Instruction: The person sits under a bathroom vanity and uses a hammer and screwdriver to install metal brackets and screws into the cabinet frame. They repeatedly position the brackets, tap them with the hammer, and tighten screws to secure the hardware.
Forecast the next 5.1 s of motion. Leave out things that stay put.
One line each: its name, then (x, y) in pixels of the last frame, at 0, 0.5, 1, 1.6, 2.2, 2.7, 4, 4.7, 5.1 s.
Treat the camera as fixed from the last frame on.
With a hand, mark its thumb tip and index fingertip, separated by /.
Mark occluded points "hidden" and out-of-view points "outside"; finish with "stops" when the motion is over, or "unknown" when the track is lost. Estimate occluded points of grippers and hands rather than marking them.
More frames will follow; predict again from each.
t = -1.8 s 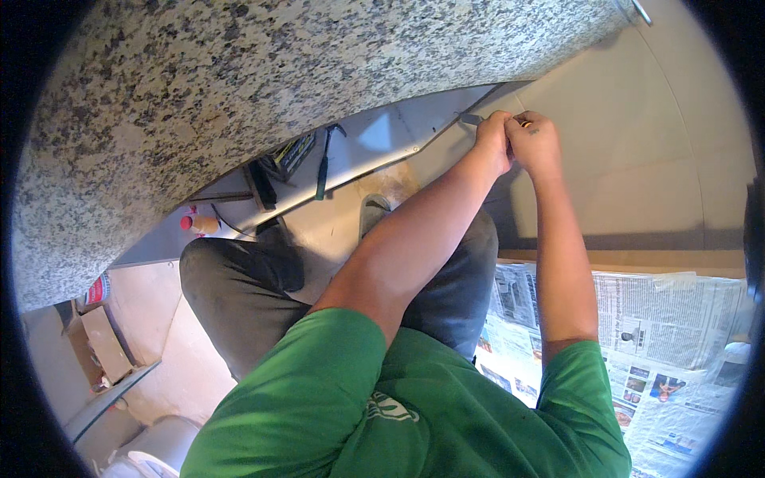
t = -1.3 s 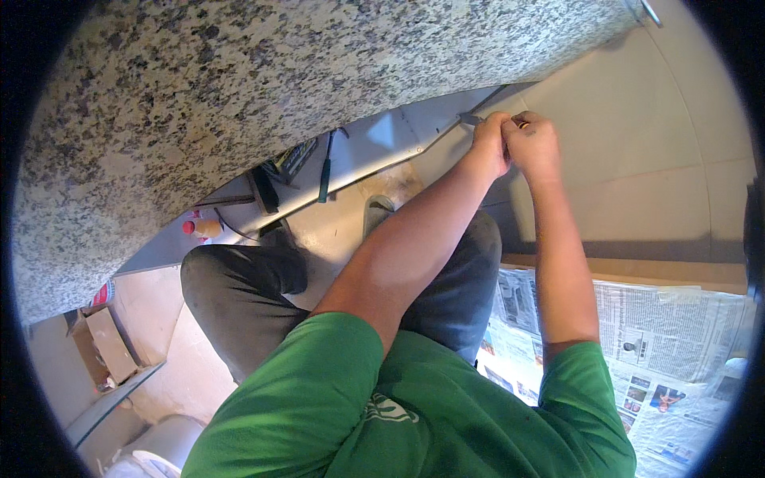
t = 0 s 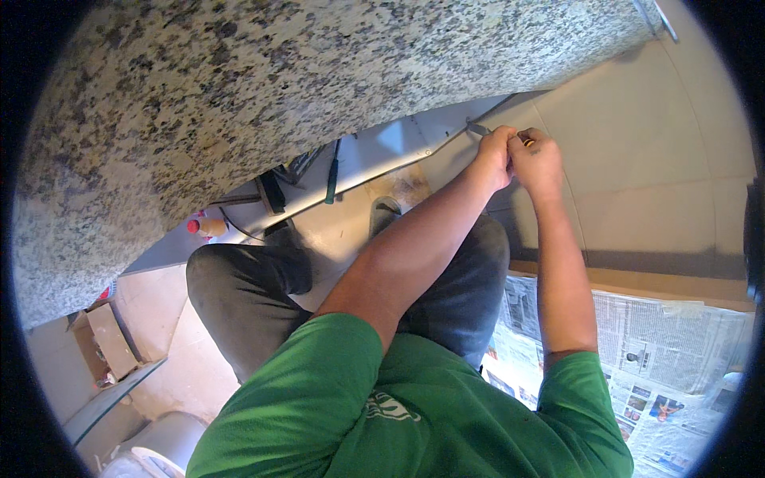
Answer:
chisel with black and yellow handle: (483, 130) (454, 146) (424, 181) (399, 191) (392, 197) hidden (515, 116) (516, 109) (514, 106)
left hand: (511, 129)/(516, 134) (481, 143)/(489, 152) (451, 133)/(441, 125) (450, 130)/(441, 124) (468, 134)/(460, 114) (480, 131)/(471, 106) (303, 215)/(299, 201) stops
right hand: (512, 138)/(520, 137) (481, 155)/(487, 157) (428, 184)/(433, 180) (403, 193)/(406, 192) (398, 199)/(398, 196) (397, 196)/(394, 190) (532, 108)/(546, 115) (531, 99)/(546, 96) (527, 98)/(543, 96)

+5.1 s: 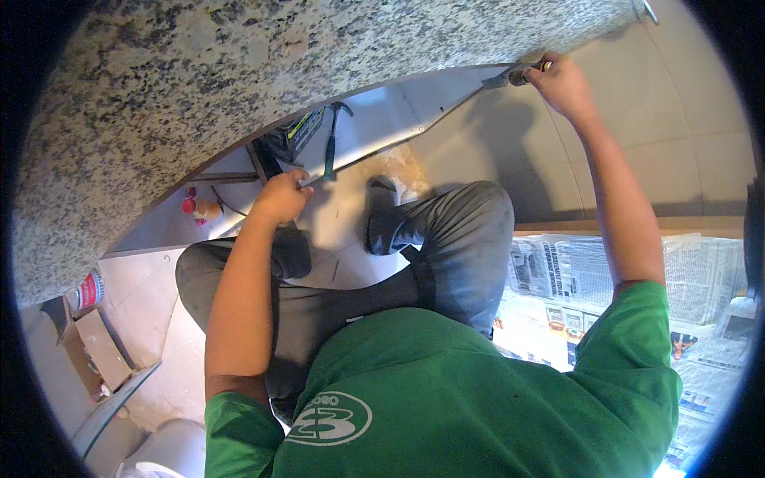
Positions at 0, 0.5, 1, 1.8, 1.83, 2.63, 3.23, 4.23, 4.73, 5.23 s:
chisel with black and yellow handle: (513, 78) (508, 80) (517, 75) (508, 80) (508, 80) (513, 75) (485, 107) (471, 214) (457, 249) (453, 242)
left hand: (310, 190)/(302, 178) (310, 190)/(302, 177) (309, 191)/(300, 178) (308, 197)/(299, 184) (309, 197)/(300, 184) (309, 193)/(299, 181) (306, 195)/(297, 183) (412, 173)/(411, 154) (424, 196)/(409, 160) (416, 193)/(401, 156)
right hand: (526, 70)/(538, 69) (523, 73)/(538, 72) (532, 65)/(542, 66) (523, 75)/(536, 73) (524, 75)/(537, 72) (526, 71)/(532, 66) (501, 107)/(513, 107) (522, 244)/(500, 233) (471, 288)/(450, 277) (452, 283)/(443, 262)

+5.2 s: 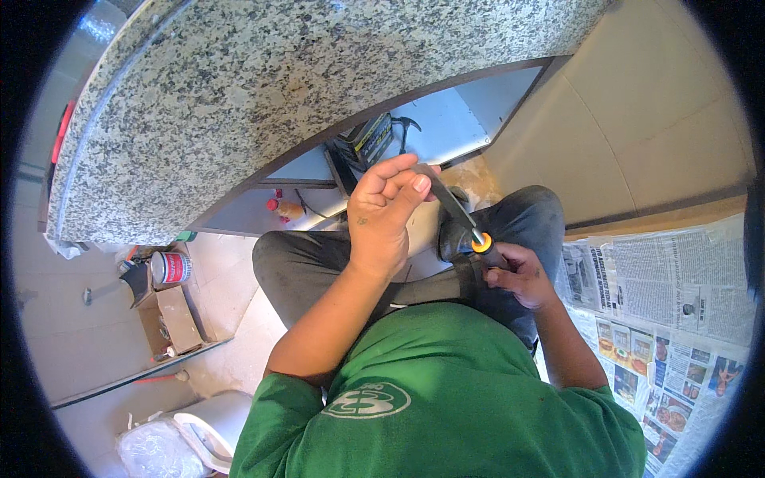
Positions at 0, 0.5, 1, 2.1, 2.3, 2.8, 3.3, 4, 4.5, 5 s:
chisel with black and yellow handle: (477, 235) (476, 230) (474, 233) (464, 228) (462, 228) (461, 221) hidden hidden hidden (403, 168)
left hand: (421, 185)/(414, 156) (414, 192)/(419, 167) (412, 188)/(424, 176) (396, 167)/(407, 180) (393, 164)/(405, 177) (363, 161)/(374, 163) (510, 124)/(504, 123) (522, 95)/(512, 96) (511, 100)/(507, 95) (538, 122)/(527, 104)
right hand: (487, 280)/(482, 261) (484, 257)/(502, 238) (480, 256)/(498, 240) (475, 257)/(489, 239) (475, 257)/(488, 238) (467, 256)/(472, 265) (417, 157)/(407, 161) (393, 175)/(390, 171) (383, 190)/(385, 176) (399, 174)/(389, 177)

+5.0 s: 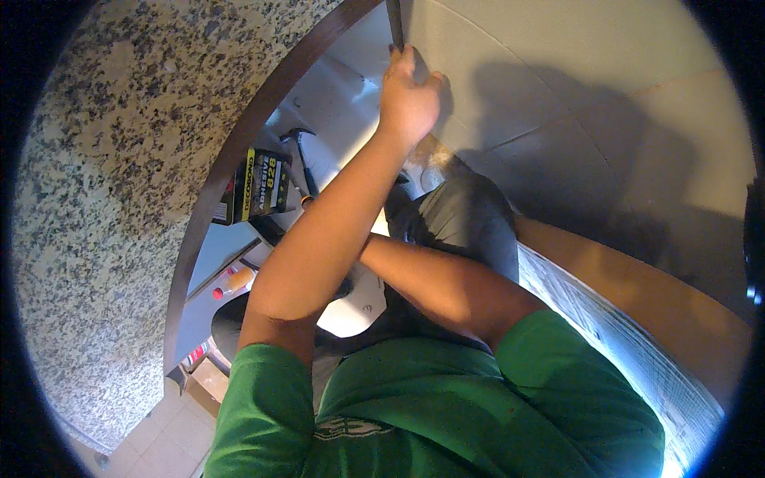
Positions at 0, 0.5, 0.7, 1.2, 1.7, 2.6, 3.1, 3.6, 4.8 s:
chisel with black and yellow handle: (306, 201) (326, 170) (323, 166) (328, 154) (325, 159) (340, 159) (363, 176) (372, 158) (374, 154)
left hand: (435, 73)/(412, 51) (310, 169)/(321, 173) (306, 195)/(312, 188) (329, 221)/(312, 176) (339, 210)/(326, 177) (328, 195)/(343, 200) (344, 208)/(344, 207) (361, 192)/(348, 180) (362, 184)/(351, 162)
right hand: (304, 211)/(297, 218) (309, 189)/(313, 193) (311, 189)/(324, 188) (320, 183)/(327, 163) (320, 180)/(330, 161) (341, 160)/(341, 162) (383, 146)/(375, 149) (382, 138)/(389, 138) (392, 126)/(390, 131)

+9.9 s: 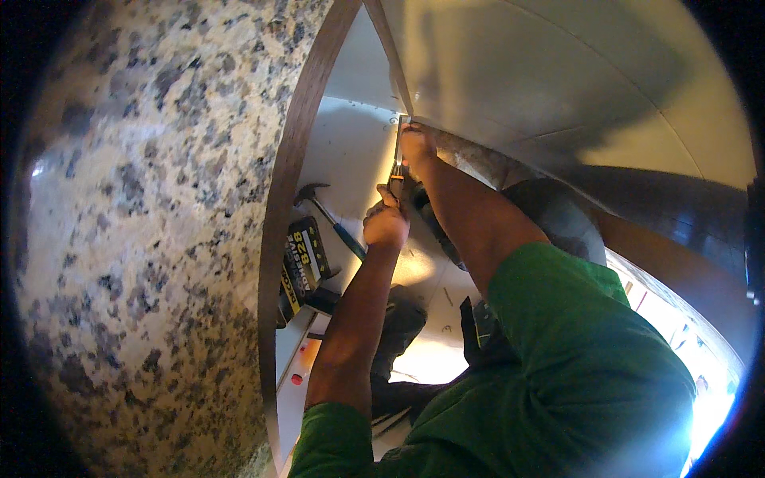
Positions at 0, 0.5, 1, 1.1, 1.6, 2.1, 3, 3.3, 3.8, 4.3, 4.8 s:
chisel with black and yellow handle: (397, 173) (395, 172) (398, 172) (398, 172) (402, 172) (391, 219) (474, 263) (460, 254) (466, 245) (466, 247) (464, 252)
left hand: (401, 212)/(374, 186) (400, 210)/(371, 184) (403, 212)/(374, 184) (405, 210)/(375, 184) (409, 208)/(379, 183) (410, 257)/(371, 235) (379, 416)/(350, 413) (405, 401)/(383, 396) (391, 409)/(380, 399) (400, 410)/(383, 403) (398, 412)/(382, 405)
right hand: (396, 151)/(402, 136) (398, 126)/(397, 135) (401, 129)/(405, 138) (398, 128)/(404, 137) (397, 125)/(405, 129) (390, 162)/(391, 172) (434, 272)/(436, 267) (440, 263)/(436, 251) (447, 253)/(442, 240) (450, 253)/(446, 244) (447, 257)/(445, 250)

